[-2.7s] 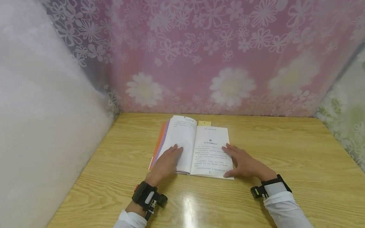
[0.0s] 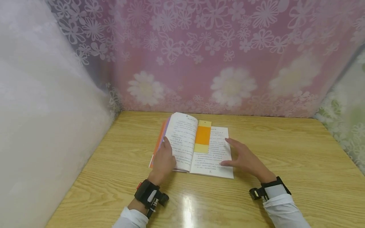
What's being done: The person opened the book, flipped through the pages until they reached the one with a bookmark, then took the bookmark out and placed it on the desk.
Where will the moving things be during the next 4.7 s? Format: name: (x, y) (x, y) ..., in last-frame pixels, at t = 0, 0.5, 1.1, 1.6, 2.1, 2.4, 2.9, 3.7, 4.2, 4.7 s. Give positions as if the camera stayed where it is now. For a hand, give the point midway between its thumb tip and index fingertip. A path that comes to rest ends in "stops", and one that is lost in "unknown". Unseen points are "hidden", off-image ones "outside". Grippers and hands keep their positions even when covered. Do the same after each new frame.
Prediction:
yellow and orange bookmark: (203, 136) (203, 136) (203, 136) (203, 136) (202, 136) (202, 136) (202, 135) (224, 127) (247, 132) (245, 138)
left hand: (170, 145) (176, 148) (180, 151) stops
right hand: (226, 151) (226, 156) (223, 150) (213, 137) (209, 138) (208, 137) (209, 137) (232, 126) (255, 130) (256, 134)

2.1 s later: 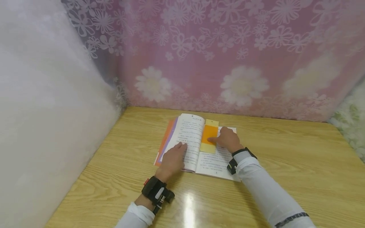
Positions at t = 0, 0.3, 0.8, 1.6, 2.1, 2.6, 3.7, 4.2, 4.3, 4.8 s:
yellow and orange bookmark: (209, 136) (210, 136) (209, 135) (233, 128) (258, 134) (254, 140) stops
left hand: (187, 152) (187, 152) (187, 152) (187, 152) (187, 152) (186, 152) (184, 151) (182, 144) (183, 143) (188, 138)
right hand: (217, 138) (216, 137) (217, 137) (242, 128) (266, 133) (266, 137) (257, 139) (257, 141) (257, 141) (260, 145)

